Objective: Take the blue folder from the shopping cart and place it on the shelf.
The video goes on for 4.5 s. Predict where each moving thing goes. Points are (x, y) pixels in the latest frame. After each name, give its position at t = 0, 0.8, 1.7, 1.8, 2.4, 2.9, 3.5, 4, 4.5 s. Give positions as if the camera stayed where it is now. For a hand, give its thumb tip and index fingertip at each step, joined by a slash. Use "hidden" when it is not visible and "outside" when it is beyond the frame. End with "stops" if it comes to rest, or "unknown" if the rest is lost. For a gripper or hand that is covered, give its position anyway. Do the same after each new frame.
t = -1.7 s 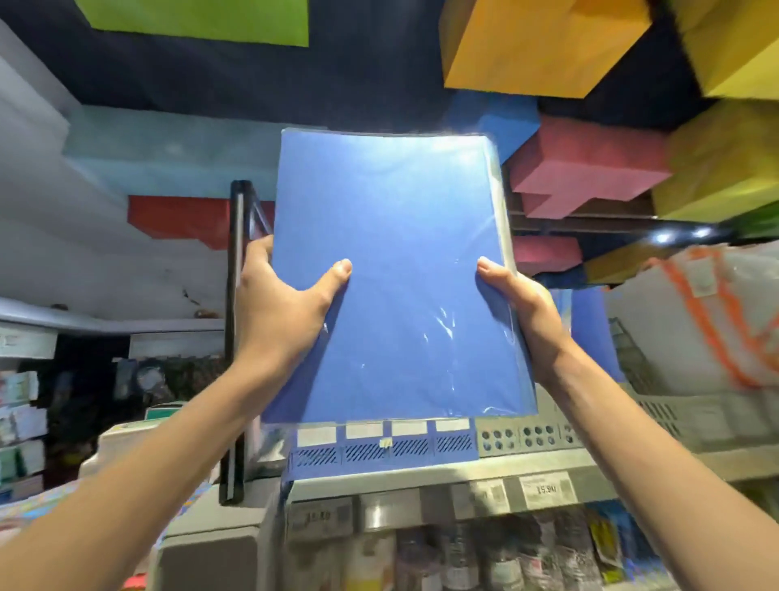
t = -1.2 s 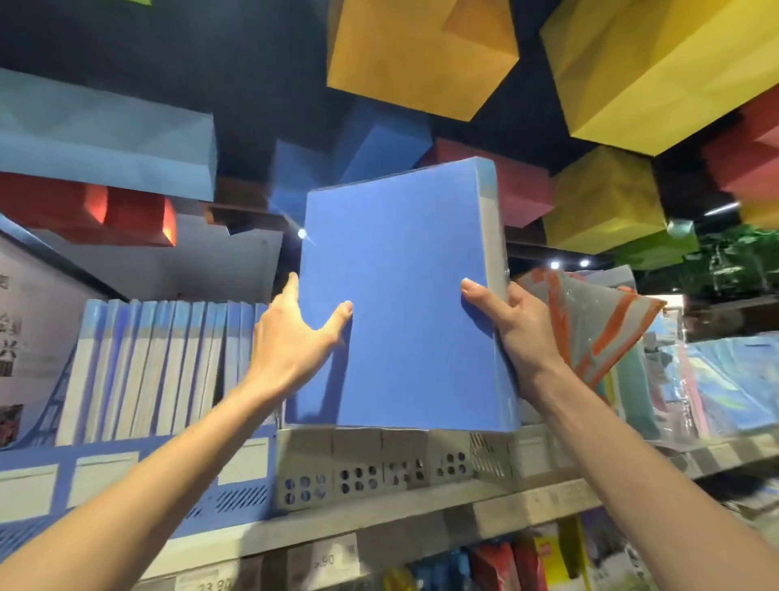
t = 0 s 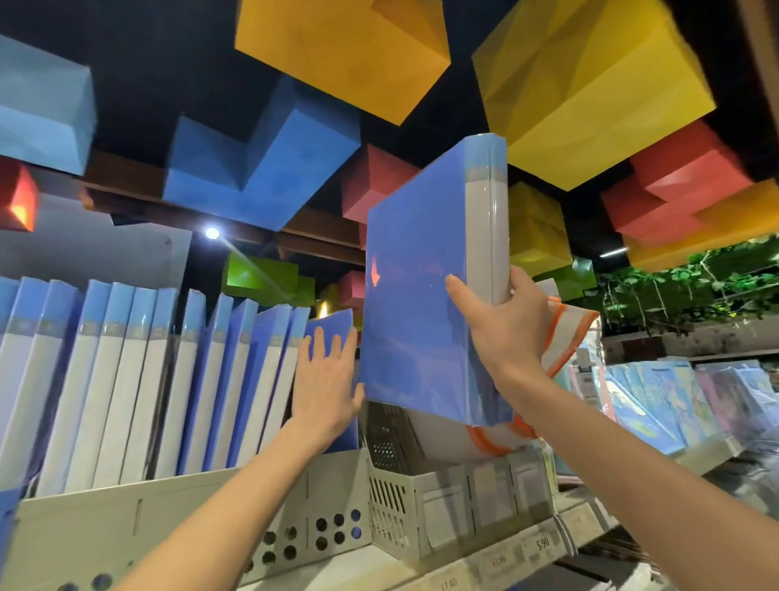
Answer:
pair of blue folders with white spine labels: (436, 283) (406, 274) (327, 343) (328, 347) (330, 354) (331, 350) (323, 344) (327, 359) (327, 361)
left hand: (368, 377)/(352, 322) (320, 386)/(314, 334) (312, 382)/(309, 335) (314, 381)/(310, 334) (356, 394)/(315, 320) (340, 400)/(325, 330) (333, 389)/(323, 328) stops
right hand: (451, 275)/(479, 272) (421, 267)/(449, 266) (325, 324)/(350, 322) (326, 327)/(350, 329) (349, 343)/(338, 356) (343, 363)/(336, 365) (335, 367)/(324, 352) (345, 388)/(340, 368) (327, 386)/(348, 329)

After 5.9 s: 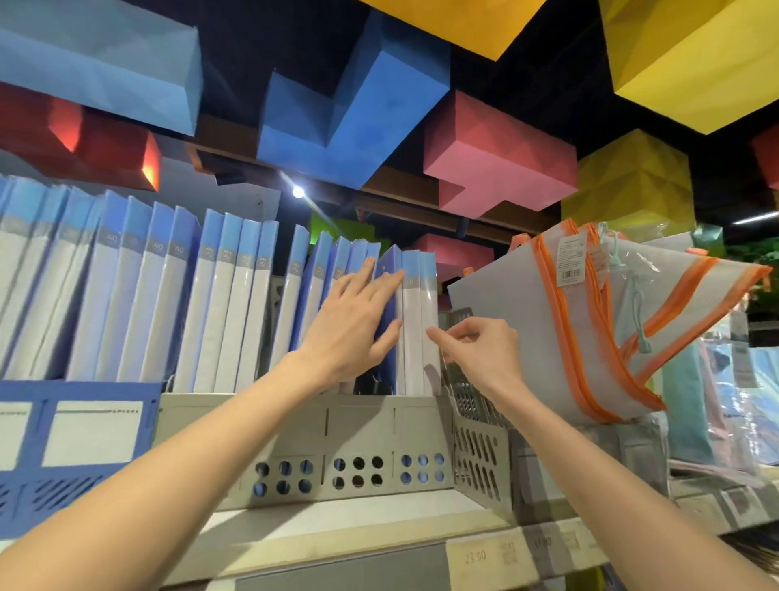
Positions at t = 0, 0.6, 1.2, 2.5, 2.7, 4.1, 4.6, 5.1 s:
left hand: (402, 318)/(399, 268) outside unknown
right hand: (428, 325)/(439, 337) (92, 483)/(72, 531) unknown

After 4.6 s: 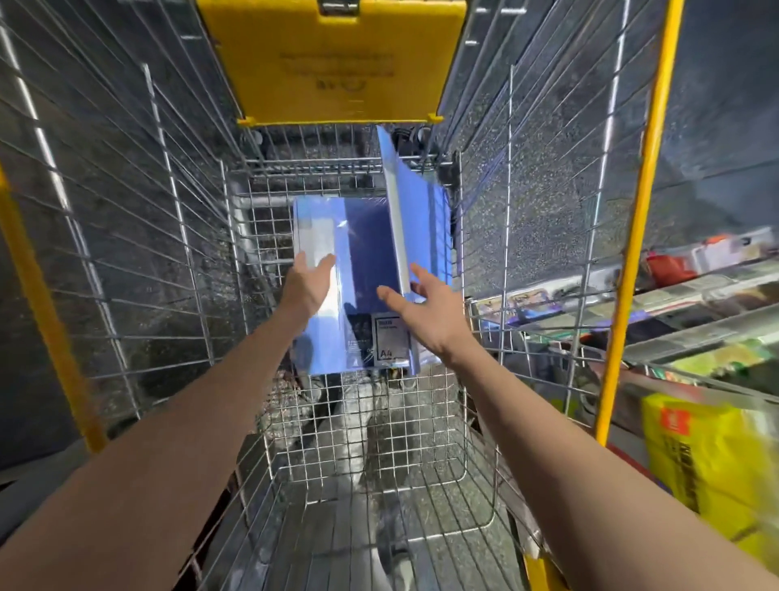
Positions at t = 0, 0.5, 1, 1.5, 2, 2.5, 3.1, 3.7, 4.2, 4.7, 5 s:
pair of thin blue folders: (377, 274) (377, 266) (398, 258) (388, 200) hidden hidden hidden hidden hidden hidden hidden
left hand: (333, 256)/(309, 258) (319, 218)/(328, 246) (389, 210)/(366, 212) (353, 64)/(330, 33) unknown
right hand: (377, 288)/(410, 263) (381, 288)/(405, 265) (384, 318)/(426, 284) (455, 53)/(469, 69) unknown

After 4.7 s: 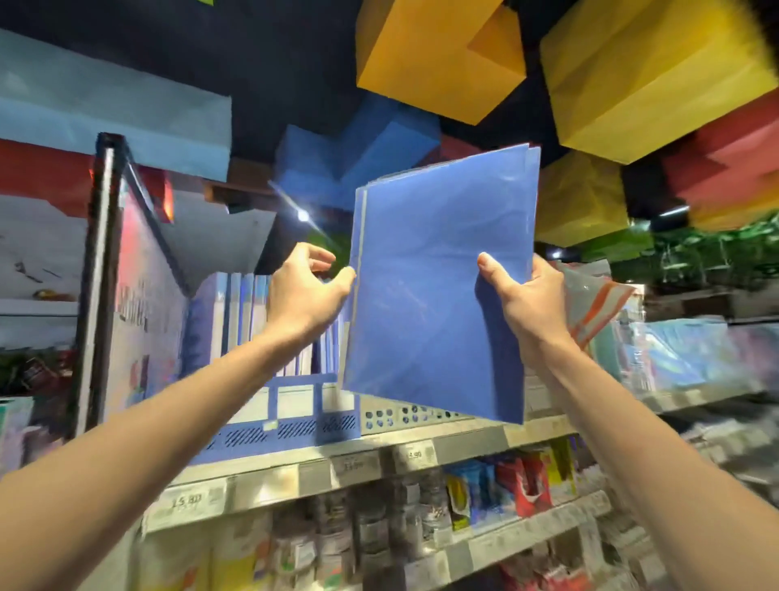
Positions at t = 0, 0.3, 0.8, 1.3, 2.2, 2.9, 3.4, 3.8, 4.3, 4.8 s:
pair of thin blue folders: (438, 286) (532, 282) (570, 289) (534, 290) (503, 308) (500, 310) (509, 320) (505, 313) (508, 314) (502, 312)
left hand: (353, 267)/(335, 263) (441, 301)/(429, 287) (482, 327)/(475, 311) (473, 335)/(474, 319) (473, 327)/(469, 313) stops
right hand: (483, 256)/(488, 248) (558, 264)/(562, 261) (591, 273)/(596, 275) (551, 270)/(557, 266) (516, 296)/(519, 291) (512, 298)/(516, 294) (522, 311)/(527, 303) (519, 303)/(524, 295) (522, 301)/(525, 294) (514, 304)/(517, 300)

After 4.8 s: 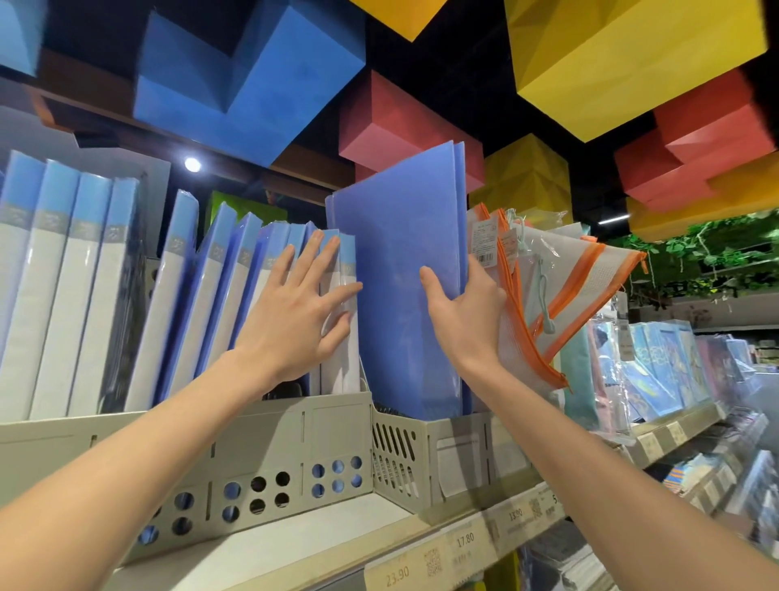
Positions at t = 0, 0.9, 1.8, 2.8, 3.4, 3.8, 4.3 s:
pair of thin blue folders: (404, 283) (411, 282) (414, 301) (471, 327) hidden hidden hidden
left hand: (349, 311)/(356, 284) (421, 401)/(377, 427) (410, 387)/(386, 411) (240, 343)/(235, 397) unknown
right hand: (428, 266)/(434, 257) (435, 252)/(439, 243) (439, 279)/(444, 268) (417, 296)/(439, 265) unknown

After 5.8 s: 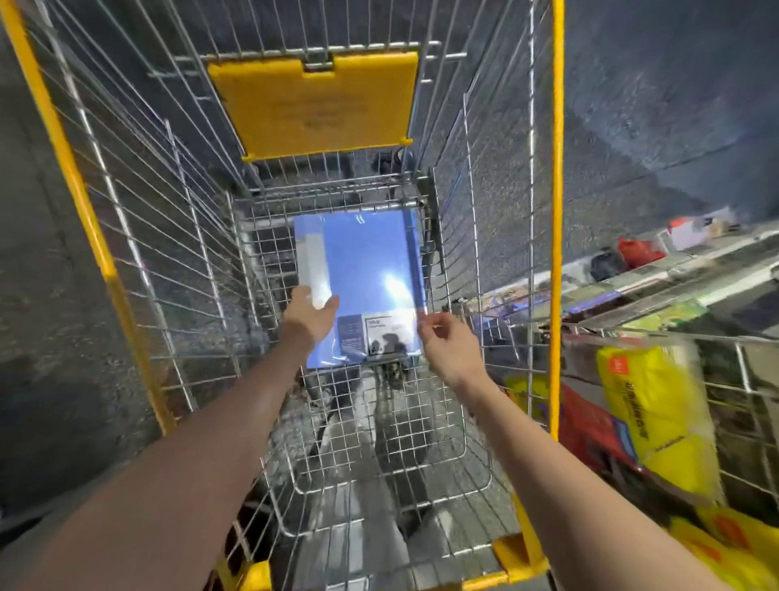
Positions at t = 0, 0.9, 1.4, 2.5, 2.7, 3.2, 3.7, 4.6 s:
left hand: (336, 299)/(308, 293) (342, 301)/(328, 292) (334, 302)/(334, 282) unknown
right hand: (422, 324)/(421, 325) (412, 324)/(412, 322) (394, 266)/(396, 254) unknown

